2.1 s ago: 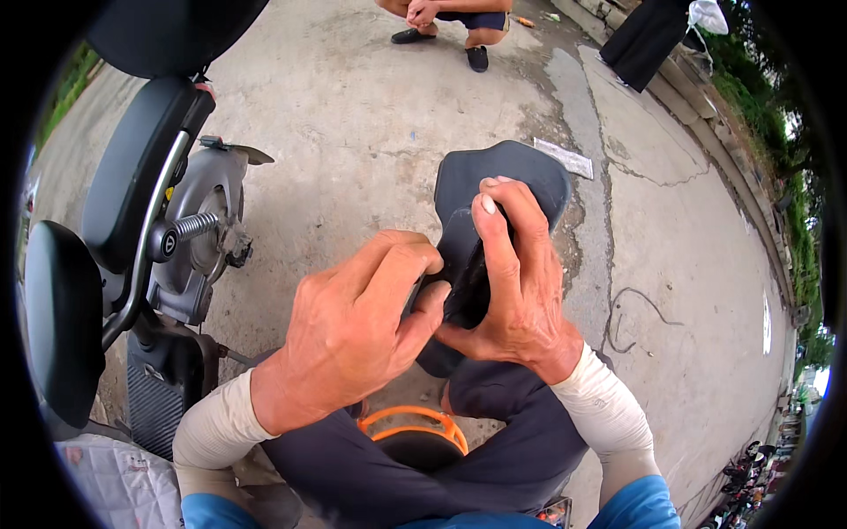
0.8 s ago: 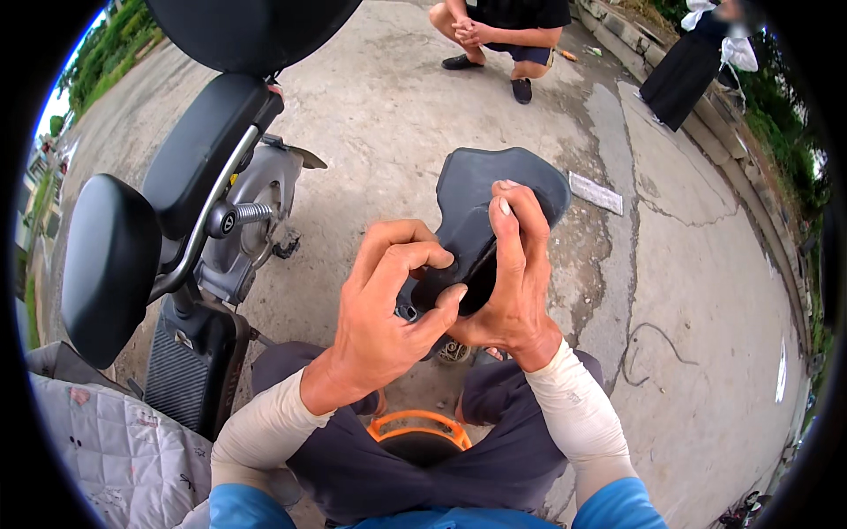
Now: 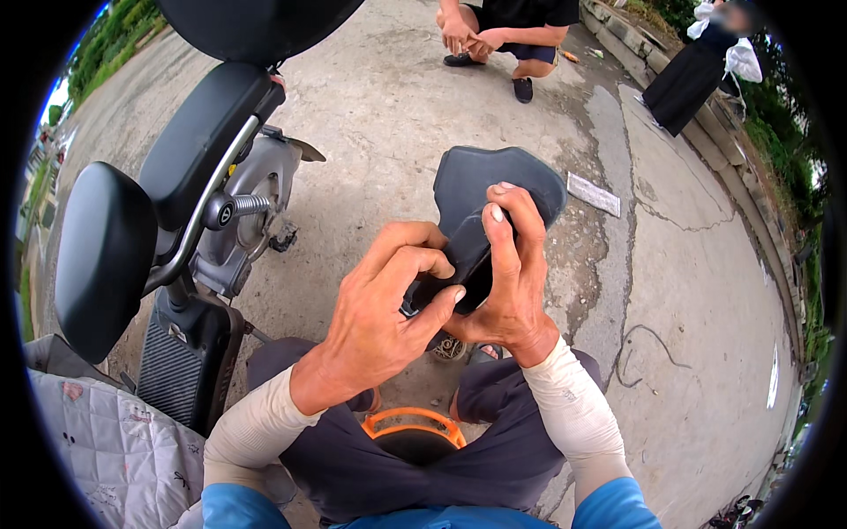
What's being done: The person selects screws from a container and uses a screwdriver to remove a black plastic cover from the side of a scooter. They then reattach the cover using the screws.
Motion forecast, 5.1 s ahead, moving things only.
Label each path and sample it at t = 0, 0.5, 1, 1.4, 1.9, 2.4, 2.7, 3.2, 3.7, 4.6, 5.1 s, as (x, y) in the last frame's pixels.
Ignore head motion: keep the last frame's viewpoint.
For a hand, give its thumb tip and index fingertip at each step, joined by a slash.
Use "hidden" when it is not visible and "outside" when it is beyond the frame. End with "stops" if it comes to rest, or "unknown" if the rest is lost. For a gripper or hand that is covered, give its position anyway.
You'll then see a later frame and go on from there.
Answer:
black plastic scooter cover: (474, 230) (480, 230) (478, 233) (445, 239) (355, 250) (335, 255) (329, 251) (340, 249) (350, 264) (348, 263) (414, 251)
long silver screw: hidden hidden hidden hidden hidden hidden hidden (492, 204) (357, 236) hidden hidden
left hand: (449, 290)/(442, 268) (446, 295)/(450, 267) (450, 279)/(440, 253) (428, 271)/(415, 249) (282, 201)/(293, 184) (282, 240)/(311, 228) (279, 246)/(309, 235) (292, 234)/(321, 225) (307, 226)/(344, 216) (317, 223)/(350, 208) (355, 231)/(368, 205)
right hand: (441, 279)/(485, 207) (442, 282)/(494, 206) (452, 275)/(471, 202) (427, 277)/(426, 206) (480, 216)/(488, 206) (456, 339)/(460, 336) (460, 333)/(461, 332) (501, 214)/(498, 222) (382, 255)/(383, 248) (373, 249)/(378, 245) (415, 248)/(424, 239)

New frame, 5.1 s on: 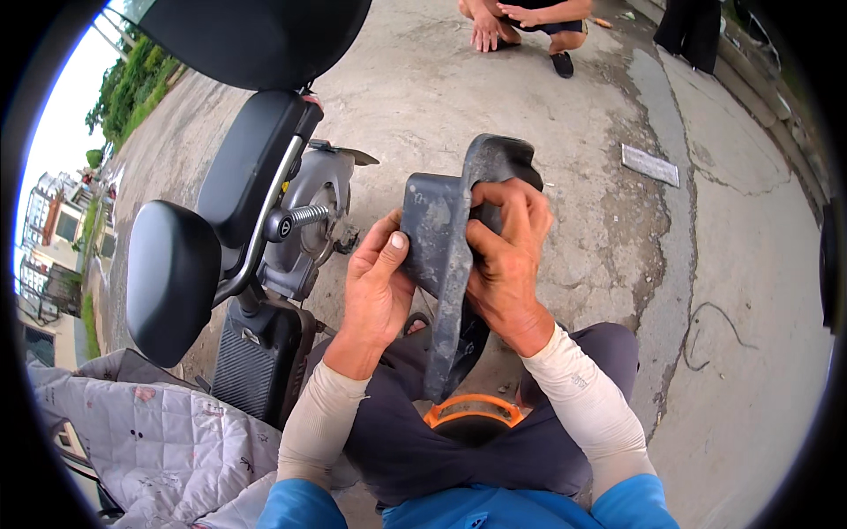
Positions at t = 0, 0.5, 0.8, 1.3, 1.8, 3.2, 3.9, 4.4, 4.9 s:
black plastic scooter cover: (453, 249) (510, 255) (493, 257) (452, 253) (470, 259) (574, 208) (476, 240) (437, 206) (458, 221)
long silver screw: hidden hidden hidden (473, 219) (450, 240) (564, 175) (479, 226) hidden hidden
left hand: (395, 236)/(407, 210) (446, 259)/(441, 219) (422, 247)/(429, 219) (393, 234)/(409, 228) (409, 241)/(421, 229) (481, 198)/(491, 205) (437, 220)/(449, 223) (401, 198)/(410, 198) (423, 210)/(433, 209)
right hand: (453, 246)/(459, 236) (511, 226)/(529, 184) (502, 221)/(521, 184) (482, 223)/(488, 216) (463, 243)/(464, 247) (580, 181)/(576, 186) (497, 227)/(493, 232) (511, 287)/(511, 280) (513, 333)/(516, 328)

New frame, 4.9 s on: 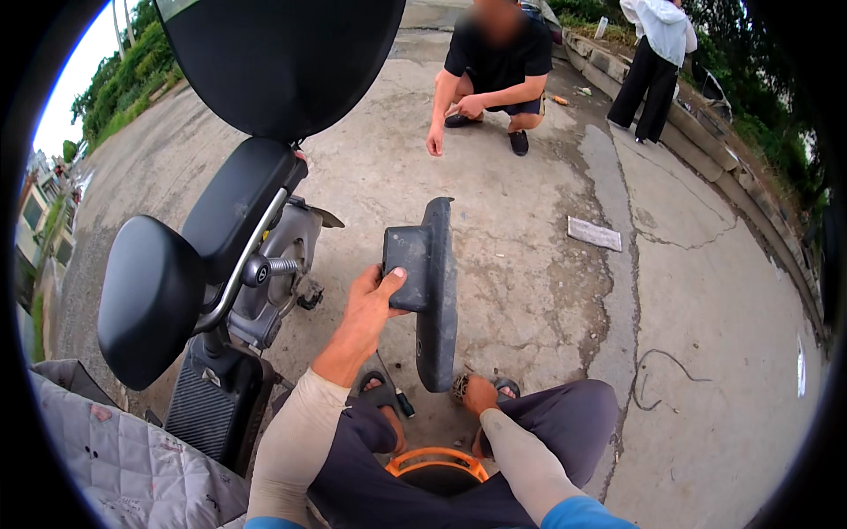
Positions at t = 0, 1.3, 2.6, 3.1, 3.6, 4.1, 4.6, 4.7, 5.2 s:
black plastic scooter cover: (429, 280) (457, 280) (473, 285) (470, 287) (458, 292) (443, 275) (443, 272) stops
left hand: (400, 268)/(405, 269) (442, 303)/(428, 282) (430, 330)/(413, 302) (430, 335)/(411, 307) (419, 332)/(407, 304) (414, 303)/(404, 292) (407, 290)/(406, 281) (407, 292)/(407, 281) (398, 286)/(397, 279)
right hand: (467, 390)/(470, 385) (499, 247)/(482, 251) (535, 245)/(516, 244) (533, 246)/(514, 248) (531, 245)/(512, 248) (492, 249)/(486, 245) (494, 245)/(503, 235) (492, 247)/(508, 234) (486, 255)/(502, 231)

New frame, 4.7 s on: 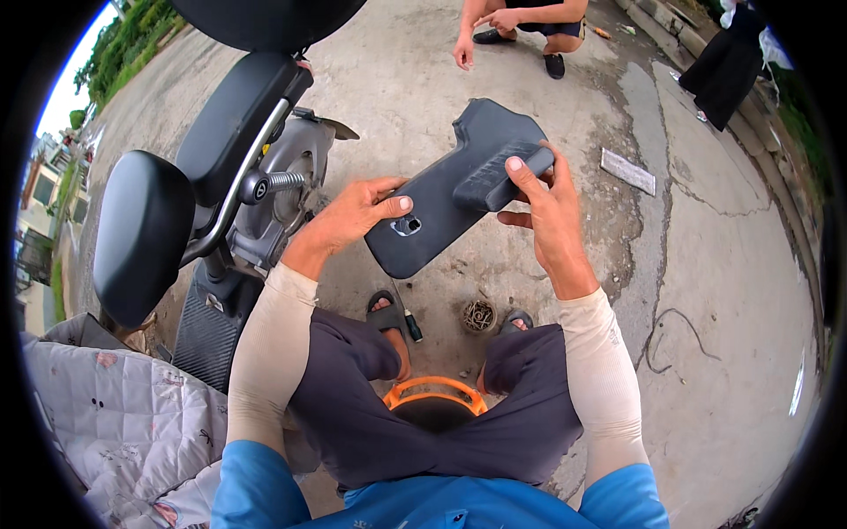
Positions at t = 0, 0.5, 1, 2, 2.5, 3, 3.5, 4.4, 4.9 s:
black plastic scooter cover: (458, 183) (456, 177) (458, 155) (457, 140) (476, 139) (483, 164) (481, 171) (514, 149) (501, 152)
left hand: (413, 202)/(417, 191) (404, 194)/(407, 188) (413, 173)/(416, 176) (422, 180)/(411, 172) (440, 188)/(424, 168) (426, 185)/(430, 181) (423, 189)/(421, 170) (444, 219)/(438, 173) (427, 216)/(418, 176)
right hand: (515, 156)/(535, 146) (507, 166)/(529, 143) (483, 194)/(525, 138) (476, 192)/(493, 139) (461, 211)/(486, 155) (499, 162)/(565, 135) (523, 159)/(520, 155) (523, 160)/(561, 159) (565, 155)/(536, 157)

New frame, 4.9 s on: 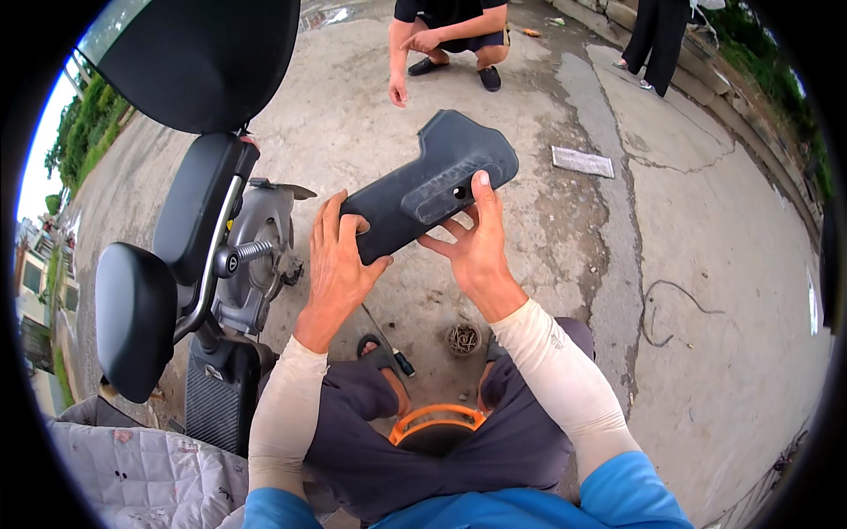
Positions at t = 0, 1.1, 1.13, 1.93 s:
left hand: (381, 260)/(362, 227) (369, 251)/(347, 217) (370, 251)/(348, 217) (399, 246)/(355, 198)
right hand: (487, 172)/(469, 180) (479, 181)/(467, 179) (480, 181)/(468, 179) (534, 162)/(500, 164)

